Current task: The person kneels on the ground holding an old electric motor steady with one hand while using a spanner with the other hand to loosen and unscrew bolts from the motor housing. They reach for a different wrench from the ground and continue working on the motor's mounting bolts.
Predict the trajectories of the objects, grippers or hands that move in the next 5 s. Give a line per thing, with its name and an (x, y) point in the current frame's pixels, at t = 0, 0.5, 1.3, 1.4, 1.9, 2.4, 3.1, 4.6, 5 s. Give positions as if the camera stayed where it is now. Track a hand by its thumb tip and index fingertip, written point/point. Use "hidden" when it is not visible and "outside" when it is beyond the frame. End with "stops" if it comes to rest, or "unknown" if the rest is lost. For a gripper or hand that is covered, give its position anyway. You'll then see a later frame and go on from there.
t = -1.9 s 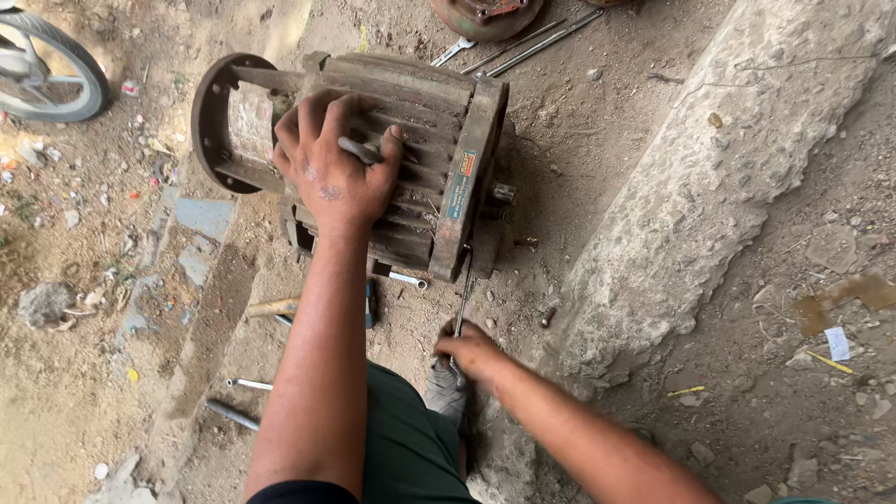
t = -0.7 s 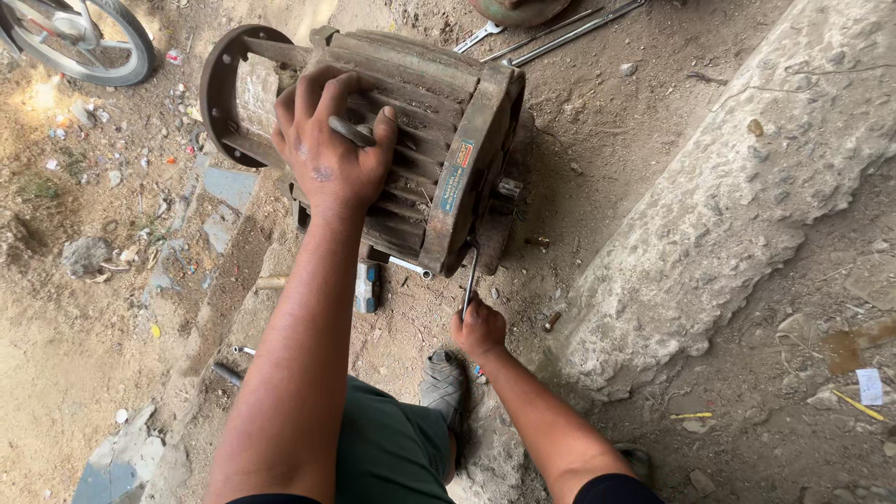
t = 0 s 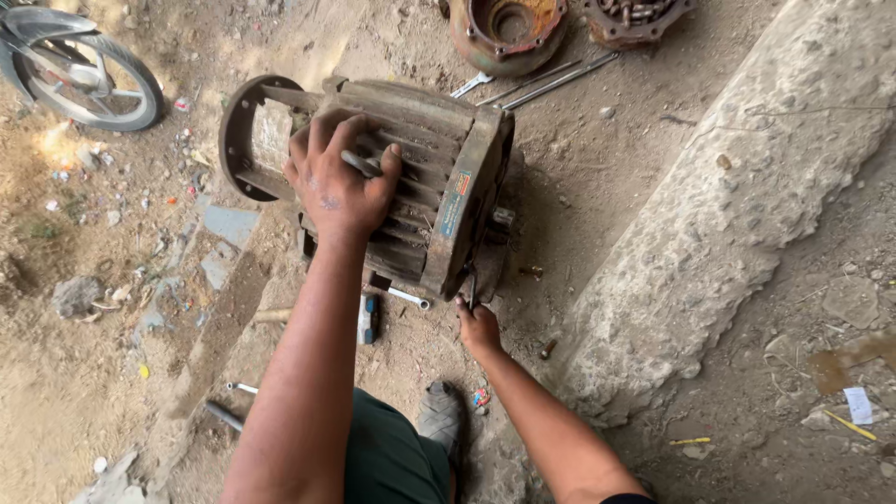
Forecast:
long offset ring spanner: (472, 290) (474, 298) (563, 306) (567, 305) (576, 303) (556, 260) (542, 265) (455, 352) (452, 354)
left hand: (394, 153)/(373, 128) (390, 153)/(369, 127) (416, 147)/(388, 118) (418, 145)/(391, 118) (425, 150)/(398, 122) (430, 152)/(401, 125) (425, 157)/(396, 129) (417, 161)/(392, 134) (410, 161)/(387, 133)
right hand: (451, 287)/(458, 314) (451, 298)/(459, 326) (541, 310)/(540, 278) (540, 328)/(537, 288) (556, 302)/(561, 290) (531, 249)/(529, 252) (523, 260)/(530, 249) (434, 398)/(451, 408) (428, 391)/(445, 398)

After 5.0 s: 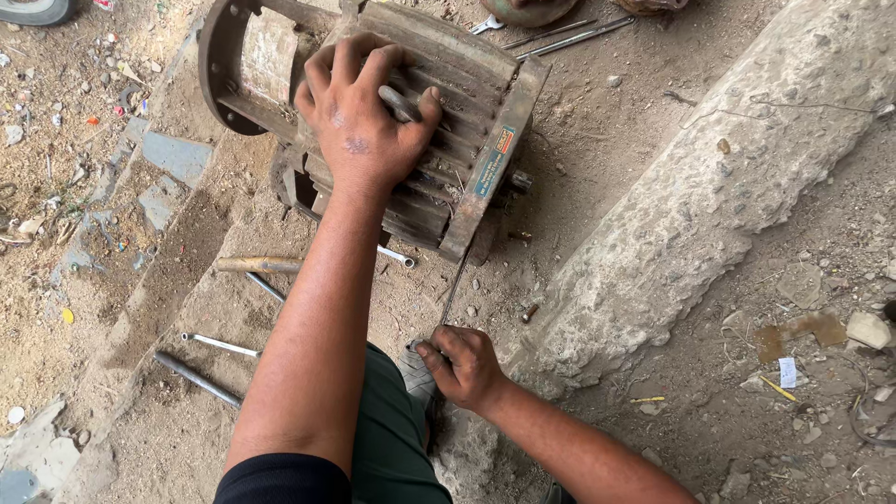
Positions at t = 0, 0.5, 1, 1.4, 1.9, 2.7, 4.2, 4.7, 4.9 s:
long offset ring spanner: (445, 311) (462, 293) (456, 297) (470, 285) (565, 229) (552, 177) (535, 207) (474, 297) (470, 304)
right hand: (420, 347)/(436, 354) (443, 276)/(454, 273) (448, 294)/(448, 280) (462, 262)/(469, 259) (538, 223)/(534, 233) (539, 178)/(526, 191) (506, 214)/(505, 210) (469, 268)/(470, 263) (454, 287)/(461, 268)

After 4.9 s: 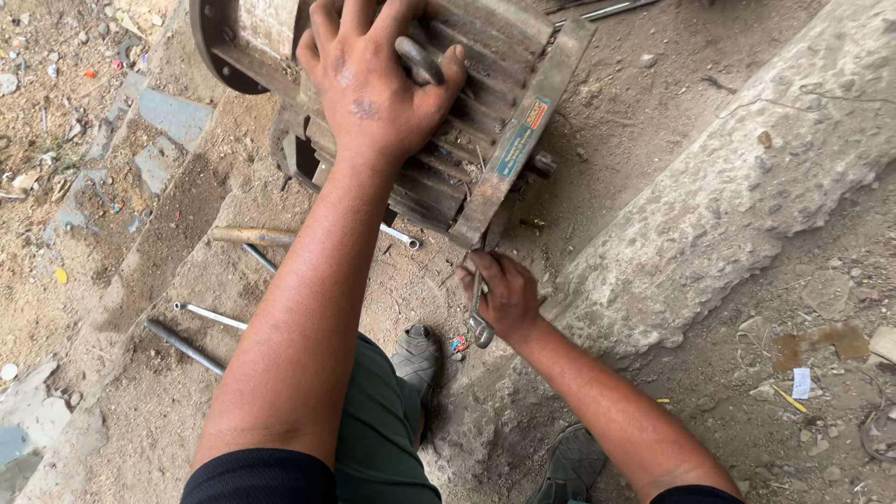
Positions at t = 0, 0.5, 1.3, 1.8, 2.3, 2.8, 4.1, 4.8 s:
long offset ring spanner: (477, 291) (481, 281) (512, 285) (521, 275) stops
short silver open-ended wrench: outside outside outside outside outside outside outside (587, 218)
left hand: (454, 58)/(423, 8) (451, 60)/(424, 15) (462, 63)/(435, 22) (466, 76)/(430, 27) (406, 131)/(382, 83) (434, 138)/(408, 88) (442, 136)/(407, 89) (428, 77)/(402, 29)
right hand: (461, 272)/(470, 252) (452, 278)/(465, 273) (490, 284)/(492, 294) (564, 308)/(551, 265) (640, 240)/(672, 220) (654, 236)/(687, 223) (515, 22)/outside (560, 209)/(561, 192)

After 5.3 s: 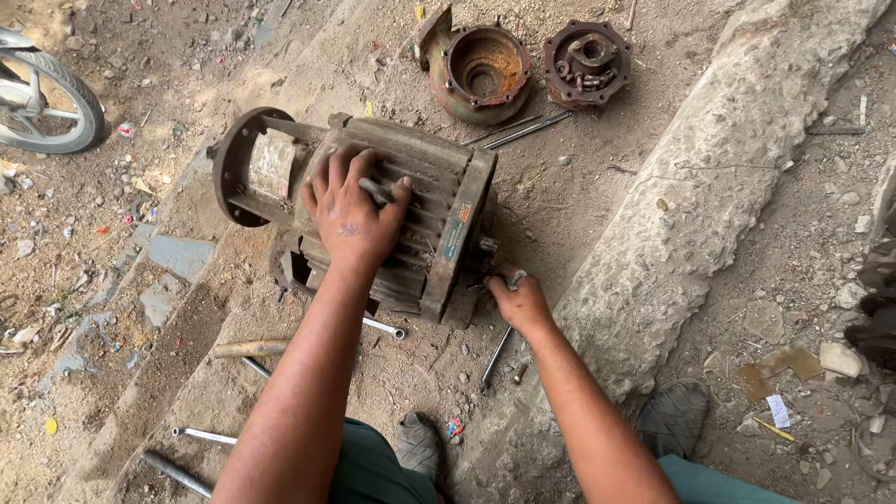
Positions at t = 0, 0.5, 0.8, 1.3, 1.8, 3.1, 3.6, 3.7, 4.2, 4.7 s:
short silver open-ended wrench: (504, 283) (497, 286) (490, 291) (494, 292) (483, 274) (496, 274) (490, 282) (486, 286) (480, 299) (477, 306)
right hand: (489, 277)/(488, 275) (497, 285)/(490, 279) (494, 297)/(498, 286) (507, 280)/(508, 279) (484, 276)/(485, 257) (517, 259)/(514, 256) (502, 275)/(511, 254) (498, 282)/(496, 277) (482, 299)/(483, 293) (480, 311)/(480, 303)

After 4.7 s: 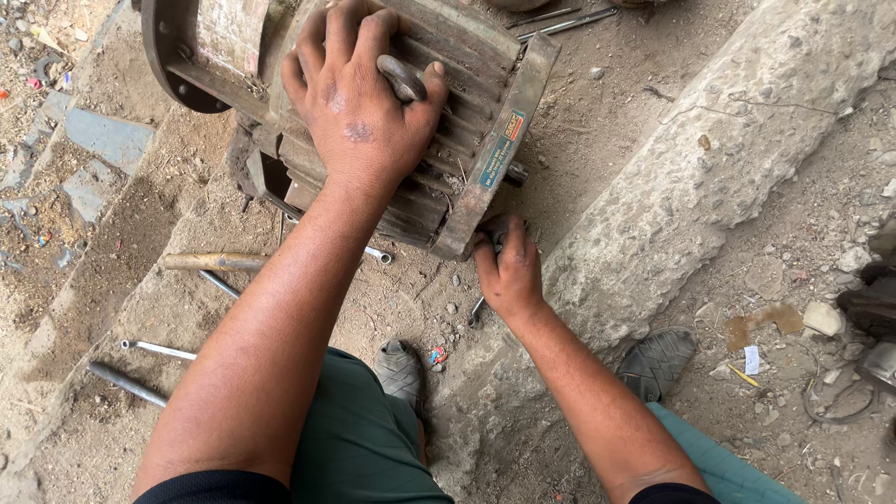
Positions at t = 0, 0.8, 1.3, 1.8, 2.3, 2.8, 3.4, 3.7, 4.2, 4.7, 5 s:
short silver open-ended wrench: (493, 241) (464, 266) (505, 236) (506, 206) (492, 245) (476, 278) (509, 224) (504, 203) (510, 208) (500, 214) (490, 245)
right hand: (482, 241)/(483, 232) (471, 267)/(471, 265) (520, 227)/(520, 227) (523, 196)/(514, 197) (481, 244)/(480, 239) (463, 274)/(468, 271) (522, 222)/(523, 226) (530, 183)/(520, 186) (494, 203)/(488, 198) (484, 211)/(480, 201) (473, 252)/(472, 242)

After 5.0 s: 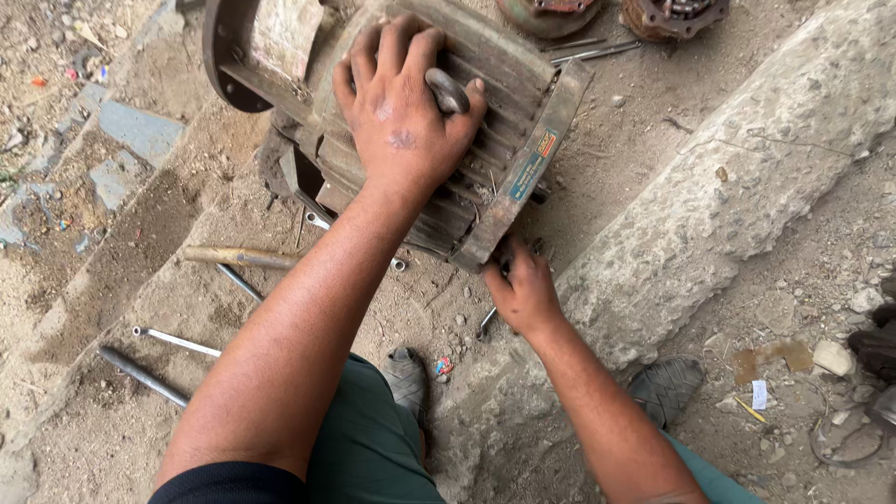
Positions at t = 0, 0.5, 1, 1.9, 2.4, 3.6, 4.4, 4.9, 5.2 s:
short silver open-ended wrench: (505, 260) (504, 266) (518, 255) (499, 213) (511, 211) (529, 181) (517, 220) (502, 241) (500, 251)
left hand: (474, 90)/(439, 39) (473, 89)/(439, 41) (470, 88)/(435, 40) (449, 96)/(422, 46) stops
right hand: (489, 266)/(488, 256) (487, 267)/(495, 245) (495, 254)/(506, 243) (511, 202)/(494, 204) (508, 176)/(500, 169) (528, 168)/(511, 162) (520, 213)/(507, 202) (495, 229)/(489, 233) (490, 249)/(484, 245)

